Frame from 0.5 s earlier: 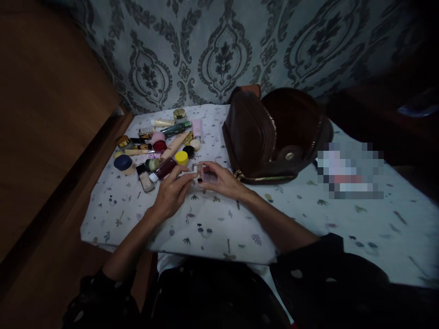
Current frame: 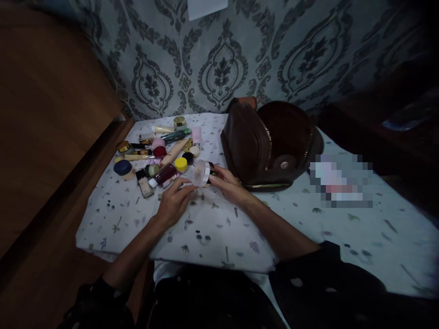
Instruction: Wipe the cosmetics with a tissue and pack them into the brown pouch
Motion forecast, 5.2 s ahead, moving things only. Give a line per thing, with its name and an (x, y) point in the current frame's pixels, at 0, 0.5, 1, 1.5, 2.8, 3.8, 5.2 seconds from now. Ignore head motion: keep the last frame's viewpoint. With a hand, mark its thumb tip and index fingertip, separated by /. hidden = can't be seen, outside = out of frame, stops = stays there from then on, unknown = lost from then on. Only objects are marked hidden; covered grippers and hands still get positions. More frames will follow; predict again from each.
round pink compact with clear lid: (203, 173) (201, 180) (197, 187) (203, 183) (201, 183) (200, 187) (193, 187)
small white tissue: (192, 184) (187, 178) (187, 179) (192, 182) (189, 187) (182, 186) (179, 185)
left hand: (191, 192)/(198, 188) (184, 177)/(187, 173) (187, 174)/(190, 172) (193, 178)/(197, 177) (189, 185)/(195, 183) (185, 183)/(185, 181) (178, 180)/(184, 178)
right hand: (208, 176)/(199, 167) (198, 194)/(196, 171) (197, 199)/(193, 177) (197, 195)/(196, 172) (196, 198)/(196, 176) (197, 193)/(199, 189) (195, 194)/(194, 190)

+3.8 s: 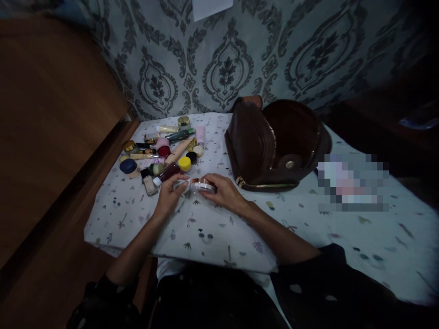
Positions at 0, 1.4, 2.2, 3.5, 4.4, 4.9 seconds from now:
round pink compact with clear lid: (203, 186) (196, 185) (194, 186) (193, 190) (184, 194) (193, 189)
small white tissue: (185, 185) (182, 183) (183, 185) (185, 188) (169, 195) (176, 194)
left hand: (188, 181)/(188, 180) (181, 178)/(187, 177) (180, 180)/(185, 177) (184, 185)/(188, 182) (171, 191)/(175, 186) (177, 193)/(182, 187)
right hand: (200, 192)/(202, 188) (198, 193)/(197, 189) (196, 196)/(195, 190) (195, 198)/(188, 186) (188, 207)/(183, 189) (189, 201)/(192, 180)

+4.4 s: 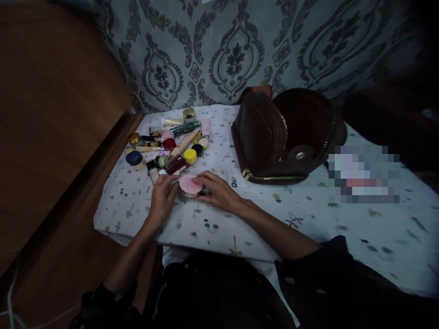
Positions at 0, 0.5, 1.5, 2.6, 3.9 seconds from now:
round pink compact with clear lid: (191, 186) (199, 181) (204, 181) (210, 178) (206, 180)
small white tissue: (176, 186) (183, 185) (196, 173) hidden hidden
left hand: (177, 183)/(182, 178) (184, 185)/(188, 178) (196, 171)/(201, 168) (209, 186)/(217, 190) (197, 177)/(204, 176)
right hand: (194, 199)/(190, 181) (195, 193)/(198, 173) (202, 193)/(204, 174) (205, 192)/(208, 154) (202, 193)/(202, 171)

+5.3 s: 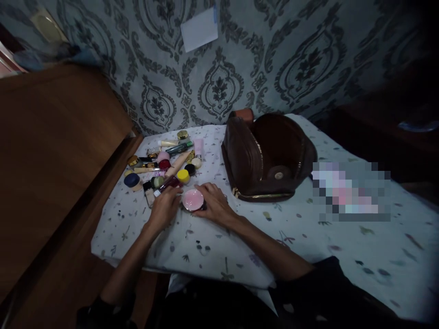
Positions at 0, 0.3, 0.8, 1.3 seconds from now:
small white tissue: (180, 196) (175, 198) (190, 193) (184, 199)
left hand: (179, 196)/(185, 192) (178, 196)/(180, 192) (193, 192)/(196, 188) (183, 200)/(187, 196)
right hand: (193, 213)/(192, 188) (191, 201)/(191, 192) (197, 186)/(199, 198) (197, 188)/(197, 193)

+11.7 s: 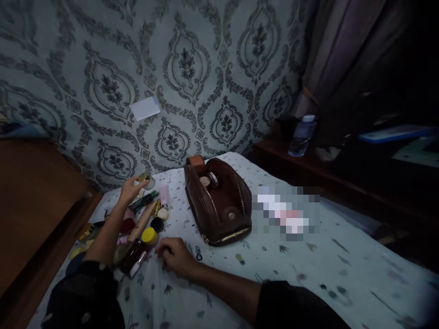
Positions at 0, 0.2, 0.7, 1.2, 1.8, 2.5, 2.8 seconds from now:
small white tissue: hidden hidden (152, 272) (141, 281) (166, 261) (154, 260) (152, 267)
small jar with gold lid: (144, 178) (148, 198) (163, 260) (163, 261) (171, 261) (167, 258) (166, 259)
left hand: (148, 181)/(143, 184) (153, 203)/(147, 201) (168, 275)/(157, 251) (143, 287)/(143, 277) (164, 261)/(171, 257) (151, 258)/(155, 254) (148, 272)/(153, 265)
right hand: (164, 255)/(155, 255) (171, 236)/(166, 230) (172, 242)/(167, 246) (160, 280)/(163, 241) (164, 276)/(162, 247) (164, 278)/(162, 244) (164, 279)/(163, 252)

